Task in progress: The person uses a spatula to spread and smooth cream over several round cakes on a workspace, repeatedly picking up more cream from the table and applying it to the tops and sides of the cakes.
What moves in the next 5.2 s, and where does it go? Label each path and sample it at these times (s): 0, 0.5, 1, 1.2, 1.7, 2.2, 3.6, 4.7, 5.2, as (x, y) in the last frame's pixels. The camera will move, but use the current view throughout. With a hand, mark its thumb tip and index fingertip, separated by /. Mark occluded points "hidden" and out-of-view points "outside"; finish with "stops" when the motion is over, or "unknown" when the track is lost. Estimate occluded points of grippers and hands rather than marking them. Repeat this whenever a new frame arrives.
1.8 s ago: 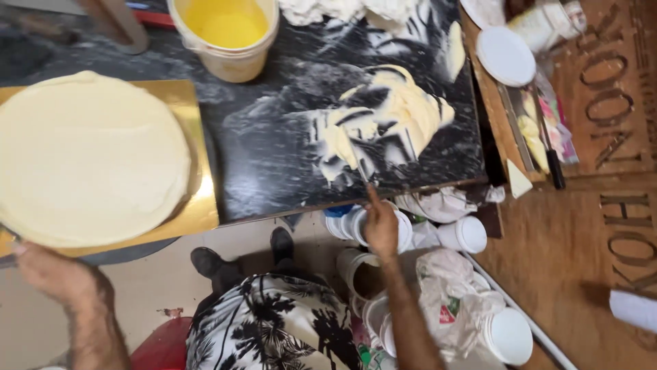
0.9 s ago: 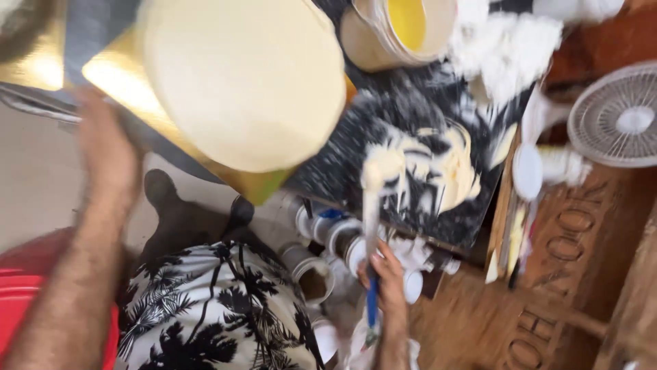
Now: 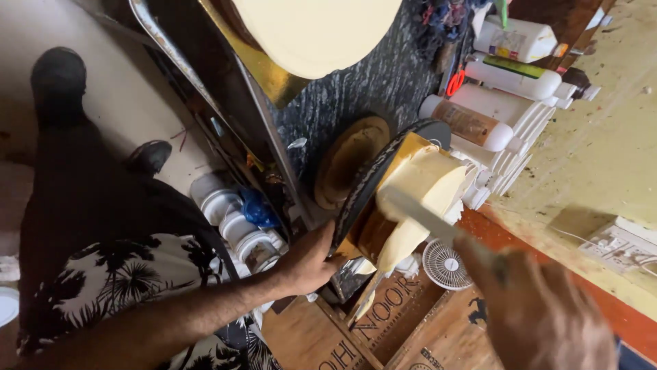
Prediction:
metal spatula with blue handle: (457, 238) (449, 245) (408, 306) (378, 285) (343, 275) (328, 276) (448, 223) (405, 287) (406, 284)
round frosted cake on gold board: (416, 203) (414, 199) (394, 204) (367, 173) (356, 138) (360, 151) (403, 213) (413, 211) (395, 191)
round dark cake turntable: (375, 180) (374, 169) (336, 154) (303, 228) (297, 208) (306, 215) (380, 171) (373, 158) (329, 241)
left hand: (346, 258)/(348, 220) (338, 249)/(336, 217) (316, 217)/(312, 209) (290, 200)/(291, 201) (283, 183)/(281, 187) (301, 192)/(298, 179) (347, 219)/(341, 213) (366, 148)/(355, 133) (310, 238)/(305, 216)
right hand: (496, 269)/(467, 234) (487, 279)/(462, 243) (406, 334)/(411, 314) (369, 302)/(374, 295) (334, 289)/(350, 277) (332, 287)/(334, 274) (485, 267)/(460, 229) (440, 319)/(416, 289) (378, 321)/(402, 305)

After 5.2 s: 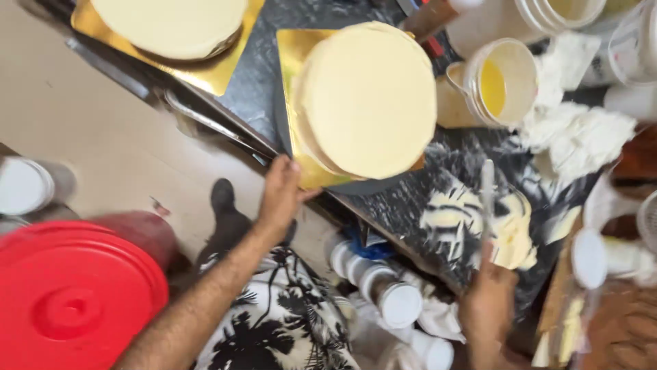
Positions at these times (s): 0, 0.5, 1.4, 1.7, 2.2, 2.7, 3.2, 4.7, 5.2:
metal spatula with blue handle: (488, 226) (407, 232) (386, 229) (391, 221) (394, 209) (437, 230) (427, 227) hidden (420, 256)
round frosted cake on gold board: (366, 101) (335, 81) (357, 90) (350, 94) (356, 95) (369, 107) (363, 90) outside outside
round frosted cake on gold board: (169, 21) (169, 21) (169, 21) (169, 21) (169, 21) (169, 21) (169, 21) (169, 21) (188, 13)
round dark cake turntable: (344, 183) (348, 167) (349, 171) (322, 159) (367, 181) (336, 156) (399, 97) stops
left hand: (295, 164)/(302, 159) (271, 45)/(280, 58) (316, 234)/(327, 186) (301, 208)/(295, 156) (313, 250)/(334, 199) (307, 193)/(312, 167) (289, 148)/(297, 165) outside (157, 80)/(146, 75)
right hand: (473, 286)/(491, 252) (405, 259)/(418, 234) (382, 256)/(394, 233) (374, 262)/(403, 237) (367, 264)/(406, 232) (408, 277)/(435, 253) (408, 265)/(425, 243) (384, 175)/(390, 170) (408, 267)/(410, 259)

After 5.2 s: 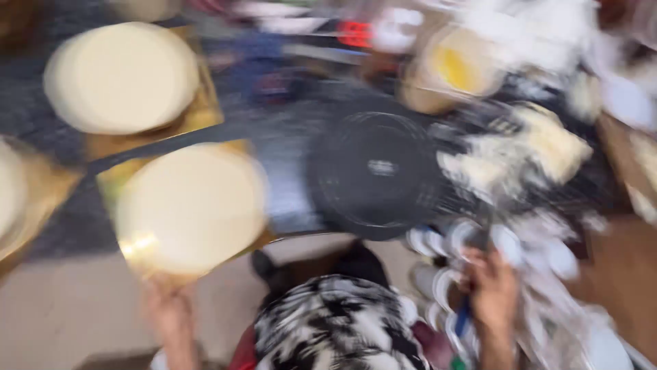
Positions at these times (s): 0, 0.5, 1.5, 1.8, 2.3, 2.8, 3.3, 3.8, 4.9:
metal spatula with blue handle: (480, 247) (587, 191) (452, 206) (518, 202) (438, 226) (458, 216) (473, 244) (490, 242) (372, 163)
round frosted cake on gold board: (190, 209) (309, 213) (366, 175) (365, 172) (373, 166) (359, 173) (381, 166) (352, 180) (407, 129)
round dark cake turntable: (380, 166) (380, 166) (356, 238) (360, 241) (367, 231) (353, 242) (383, 238) (361, 245) (377, 146)
left hand: (204, 265)/(195, 265) (256, 249)/(257, 243) (296, 240)/(306, 245) (300, 240)/(308, 244) (315, 232)/(322, 241) (302, 239)/(310, 246) (312, 251)/(319, 257) (272, 260)/(283, 253) (377, 216)/(364, 199)
right hand: (478, 263)/(475, 254) (573, 214)/(586, 197) (476, 236)/(466, 210) (525, 237)/(528, 215) (445, 246)/(450, 227) (447, 248)/(459, 221) (488, 270)/(482, 257) (504, 255)/(492, 242) (399, 149)/(370, 148)

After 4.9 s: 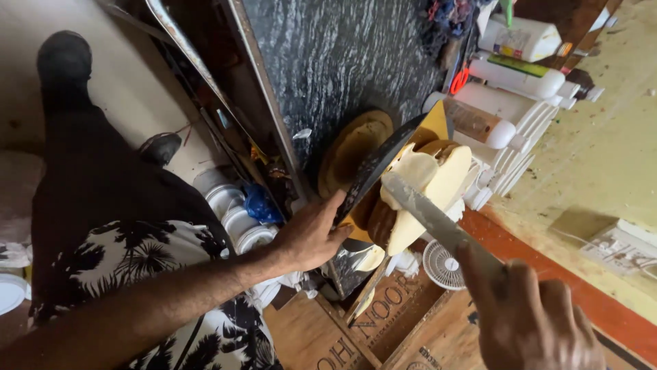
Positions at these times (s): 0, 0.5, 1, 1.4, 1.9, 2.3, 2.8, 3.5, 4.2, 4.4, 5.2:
metal spatula with blue handle: (452, 236) (428, 259) (387, 304) (358, 277) (352, 271) (394, 312) (448, 241) (416, 260) (368, 297) (353, 280) (341, 277)
round frosted cake on gold board: (419, 195) (419, 190) (387, 183) (361, 145) (368, 152) (387, 186) (400, 223) (401, 208) (365, 180) (349, 149) (352, 141)
round dark cake turntable: (378, 166) (387, 152) (319, 237) (302, 211) (312, 210) (315, 240) (373, 175) (387, 156) (296, 216) (282, 212) (279, 195)
left hand: (347, 230)/(345, 201) (354, 205)/(350, 180) (310, 190)/(310, 177) (309, 183)/(305, 153) (321, 185)/(317, 157) (305, 186)/(299, 168) (350, 197)/(342, 198) (365, 178)/(354, 181) (321, 161)/(318, 150) (308, 155)/(306, 143) (304, 136)/(298, 123)
right hand: (503, 272)/(473, 232) (487, 298)/(450, 263) (377, 319)/(386, 306) (341, 288)/(354, 279) (346, 292)/(352, 280) (397, 329)/(398, 307) (494, 292)/(464, 254) (447, 296)/(434, 265) (356, 313)/(362, 306) (345, 290)/(351, 283) (335, 297)/(340, 285)

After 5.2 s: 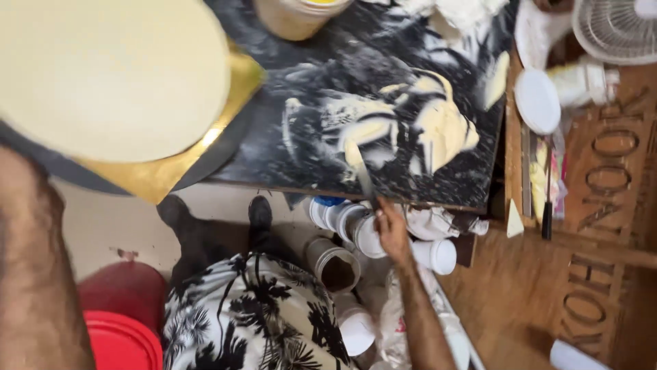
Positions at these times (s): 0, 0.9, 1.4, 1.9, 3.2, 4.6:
metal spatula with blue handle: (368, 187) (34, 26) outside (201, 187) (359, 173) (208, 62)
round frosted cake on gold board: (108, 67) (116, 73) (106, 47) (80, 68) (91, 84) (88, 88)
round dark cake turntable: (103, 180) (97, 86) (91, 67) (25, 50) (124, 197) outside
left hand: outside (115, 162)/(136, 150) (116, 154)/(130, 146) (30, 102)/(64, 100) outside/(21, 145) (34, 140)/(56, 131)
right hand: (378, 212)/(375, 196) (21, 18)/(21, 25) outside (238, 203)/(199, 175) (359, 204)/(369, 183) (268, 93)/(209, 51)

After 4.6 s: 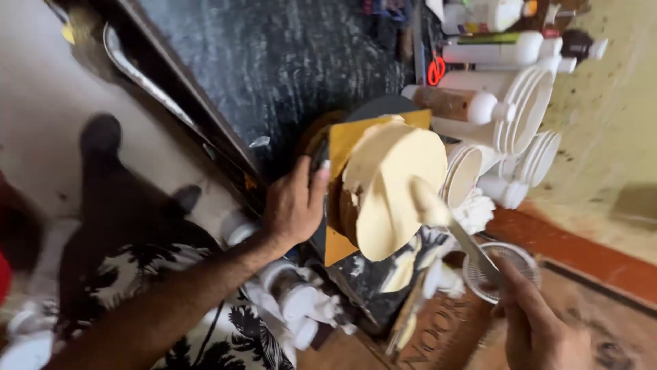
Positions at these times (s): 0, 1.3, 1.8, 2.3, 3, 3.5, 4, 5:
metal spatula with blue handle: (474, 252) (389, 316) (380, 276) (389, 283) (451, 333) (441, 220) (437, 192) (385, 309)
round frosted cake on gold board: (392, 189) (381, 190) (357, 151) (348, 142) (386, 204) (395, 216) (394, 206) (359, 180)
round dark cake turntable: (354, 118) (324, 186) (293, 204) (288, 204) (330, 164) (369, 173) (369, 166) (303, 231)
left hand: (322, 170)/(312, 158) (348, 121)/(337, 136) (297, 165)/(295, 142) (303, 153)/(299, 129) (316, 211)/(296, 189) (352, 213)/(341, 198) (353, 211)/(342, 198) (299, 165)/(304, 162)
right hand: (504, 300)/(499, 267) (428, 348)/(409, 319) (376, 295)/(383, 286) (380, 302)/(387, 289) (457, 355)/(455, 329) (487, 263)/(452, 228) (474, 222)/(449, 200) (368, 339)/(383, 323)

